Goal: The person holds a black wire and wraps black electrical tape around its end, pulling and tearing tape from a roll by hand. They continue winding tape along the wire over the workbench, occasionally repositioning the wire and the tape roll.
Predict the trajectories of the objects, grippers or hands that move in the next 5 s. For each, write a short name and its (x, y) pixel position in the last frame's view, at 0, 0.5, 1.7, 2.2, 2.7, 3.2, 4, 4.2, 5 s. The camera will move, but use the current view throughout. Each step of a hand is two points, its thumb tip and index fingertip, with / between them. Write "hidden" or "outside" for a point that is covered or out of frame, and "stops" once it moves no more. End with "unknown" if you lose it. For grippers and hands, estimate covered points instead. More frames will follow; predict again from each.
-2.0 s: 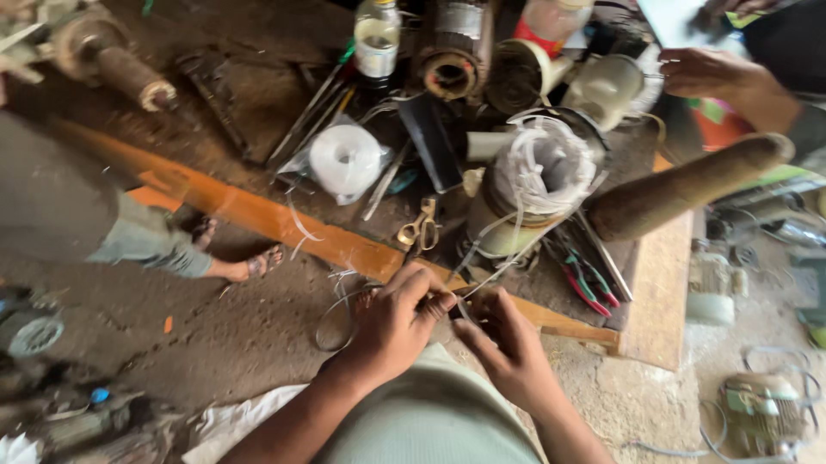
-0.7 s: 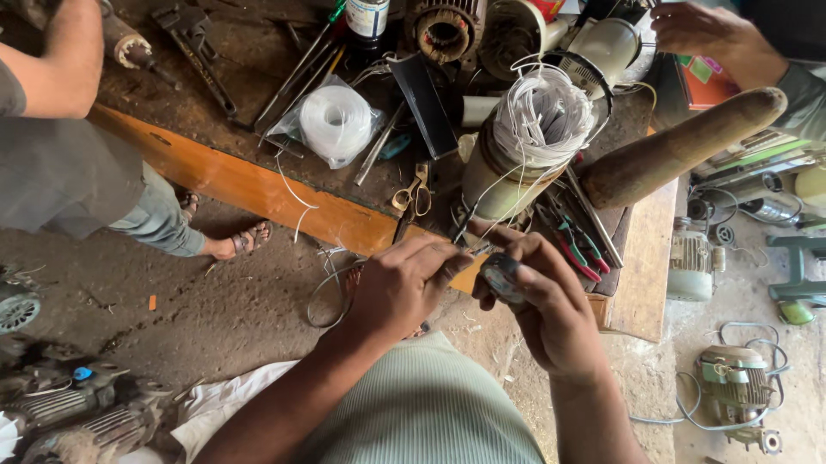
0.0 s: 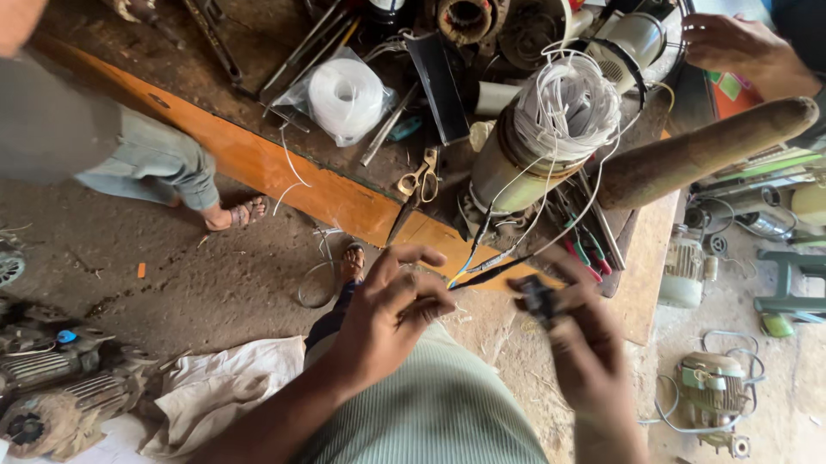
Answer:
black electrical tape roll: (538, 300) (483, 329) (481, 297) (477, 324) (452, 262) (476, 290) (495, 286) (475, 259) (430, 304)
black taped wire bundle: (480, 275) (470, 281) (496, 279) (503, 285) (482, 276) (501, 268) (497, 272) (483, 258) (489, 277)
left hand: (443, 307)/(444, 298) (461, 331)/(463, 309) (456, 309)/(460, 286) (452, 311)/(456, 294) (444, 292)/(420, 259) (465, 302)/(460, 270) (459, 291)/(464, 262) (439, 284)/(442, 257) (424, 303)/(433, 281)
right hand: (559, 321)/(544, 295) (471, 364)/(488, 341) (483, 322)/(489, 305) (486, 372)/(486, 331) (488, 294)/(513, 243) (518, 327)/(540, 269) (492, 310)/(512, 296) (483, 298)/(487, 279) (446, 329)/(460, 301)

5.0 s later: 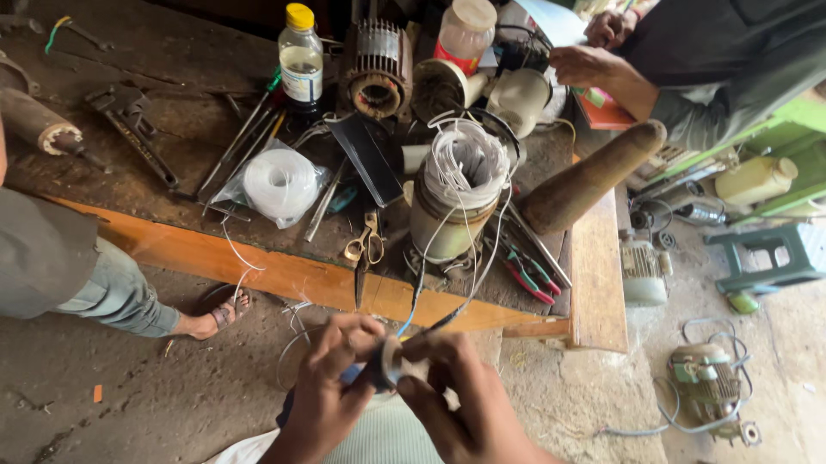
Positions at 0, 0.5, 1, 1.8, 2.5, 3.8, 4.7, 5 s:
black electrical tape roll: (386, 363) (383, 297) (348, 313) (373, 312) (410, 338) (372, 282) (377, 267) (401, 313)
black taped wire bundle: (436, 325) (413, 305) (408, 314) (396, 295) (405, 307) (396, 314) (391, 308) (412, 307)
left hand: (382, 364)/(385, 341) (382, 322)/(392, 312) (364, 342)/(368, 318) (358, 324)/(365, 304) (372, 303)/(368, 295) (377, 289)/(366, 305) (374, 289)/(370, 292) (382, 298)/(369, 302)
right hand: (405, 386)/(413, 355) (409, 327)/(417, 316) (364, 355)/(371, 321) (397, 337)/(409, 320) (420, 347)/(424, 344) (418, 322)/(432, 310) (419, 312)/(431, 291) (407, 320)/(420, 311)

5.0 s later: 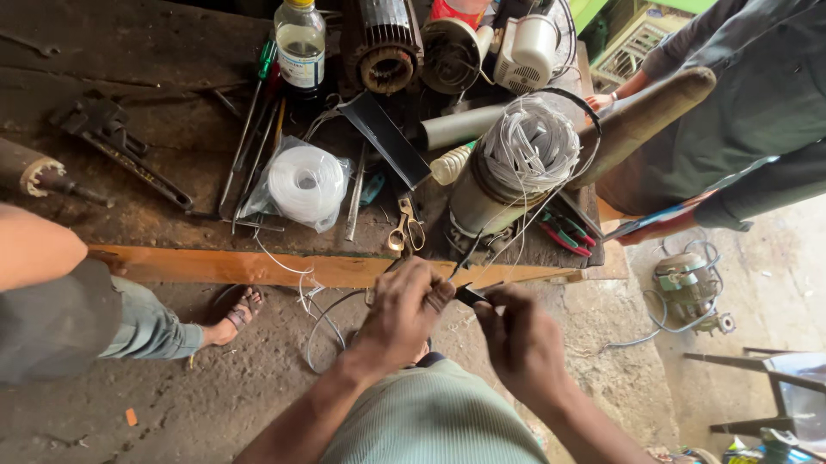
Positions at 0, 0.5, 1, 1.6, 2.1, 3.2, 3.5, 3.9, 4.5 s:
black electrical tape roll: (472, 299) (451, 263) (448, 257) (460, 265) (474, 289) (478, 323) (486, 324) (511, 263) (537, 201)
black taped wire bundle: (484, 291) (462, 298) (467, 282) (476, 281) (473, 265) (481, 278) (484, 282) (470, 277) (488, 278)
left hand: (454, 289)/(437, 293) (448, 272)/(438, 285) (447, 286)/(439, 282) (449, 278)/(454, 269) (461, 290)/(460, 295) (482, 295)/(458, 291) (479, 310)/(475, 294) (444, 277)/(446, 291) (471, 297)/(466, 305)
right hand: (480, 305)/(493, 295) (480, 291)/(491, 277) (505, 270)/(504, 259) (512, 272)/(510, 257) (477, 282)/(489, 256) (468, 324)/(473, 304) (477, 334)/(481, 312) (577, 389)/(568, 380) (523, 207)/(521, 187)

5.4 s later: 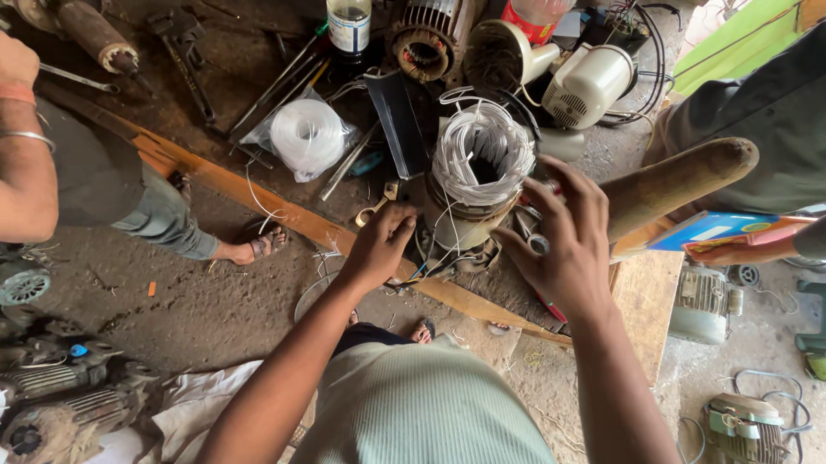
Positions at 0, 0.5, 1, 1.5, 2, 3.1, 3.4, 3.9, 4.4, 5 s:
black taped wire bundle: (432, 271) (444, 269) (470, 272) (441, 276) (457, 273) (399, 296) (398, 287) (370, 299) stops
cylindrical motor stator with white windings: (475, 175) (492, 183) (524, 202) (489, 187) stops
left hand: (424, 207)/(422, 196) (445, 238)/(426, 204) (422, 211)/(438, 187) (435, 198)/(434, 184) (436, 263)/(445, 261) (383, 320)/(370, 324) (371, 307)/(374, 318) (313, 320)/(328, 328) (304, 311)/(325, 318) (335, 341)/(347, 335)
right hand: (494, 231)/(533, 179) (498, 226)/(522, 188) (538, 243)/(578, 221) (482, 232)/(514, 198) (528, 239)/(560, 195) (478, 213)/(460, 223) (500, 227)/(469, 224) (480, 245)/(450, 222) (406, 307)/(422, 260) (401, 276)/(420, 261)

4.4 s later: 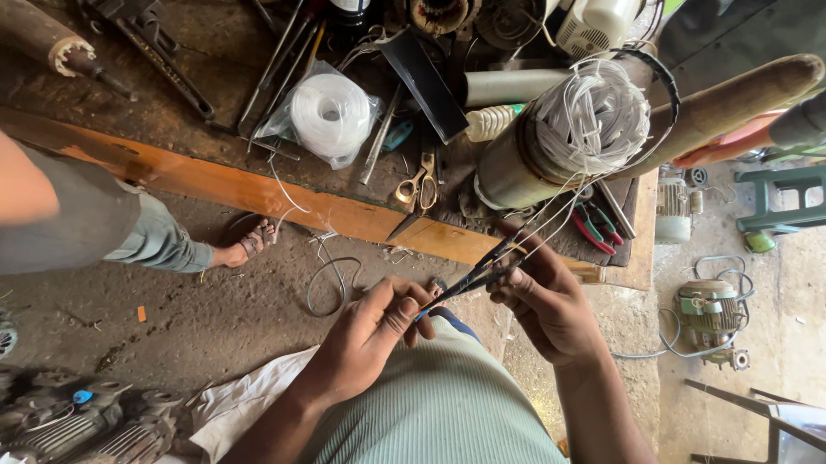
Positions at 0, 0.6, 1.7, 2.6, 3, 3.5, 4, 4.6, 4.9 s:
black taped wire bundle: (472, 277) (465, 272) (481, 276) (480, 262) (474, 254) (461, 265) (455, 275) (449, 292) (443, 260)
left hand: (411, 302)/(426, 304) (443, 324)/(446, 315) (440, 320)/(438, 316) (444, 309)/(443, 295) (437, 300)/(429, 291) (433, 295)/(416, 298) (436, 298)/(419, 302) (424, 307)/(419, 298) (408, 299)/(401, 294)
right hand: (514, 275)/(501, 225) (488, 246)/(497, 227) (586, 162)/(551, 173) (555, 185)/(518, 177) (572, 168)/(547, 173) (490, 270)/(490, 248) (466, 271)/(450, 263) (439, 307)/(458, 267) (501, 313)/(505, 295)

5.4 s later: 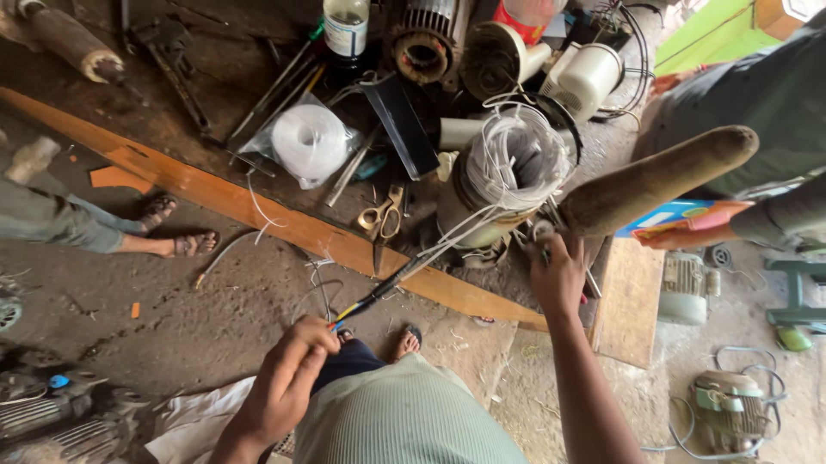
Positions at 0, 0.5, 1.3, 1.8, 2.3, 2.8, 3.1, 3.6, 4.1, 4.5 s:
black electrical tape roll: (543, 235) (376, 345) (399, 342) (356, 315) (341, 318) (318, 307) (320, 292) (306, 319) (341, 290) (328, 273)
black taped wire bundle: (383, 287) (381, 290) (384, 282) (390, 280) (387, 279) (404, 274) (410, 280) (393, 277) (406, 288) (376, 293)
left hand: (324, 347)/(328, 348) (354, 373)/(347, 338) (325, 330)/(326, 305) (330, 320)/(331, 288) (330, 313)/(332, 303) (325, 331)/(323, 307) (348, 321)/(337, 323) (327, 321)/(331, 298) (355, 297)/(355, 316) (341, 317)/(346, 306)
right hand: (527, 239)/(538, 234) (373, 383)/(384, 361) (405, 366)/(413, 360) (365, 330)/(371, 324) (361, 337)/(367, 335) (328, 342)/(350, 304) (344, 331)/(368, 290) (348, 336)/(359, 289) (380, 323)/(391, 318) (359, 316)/(363, 292)

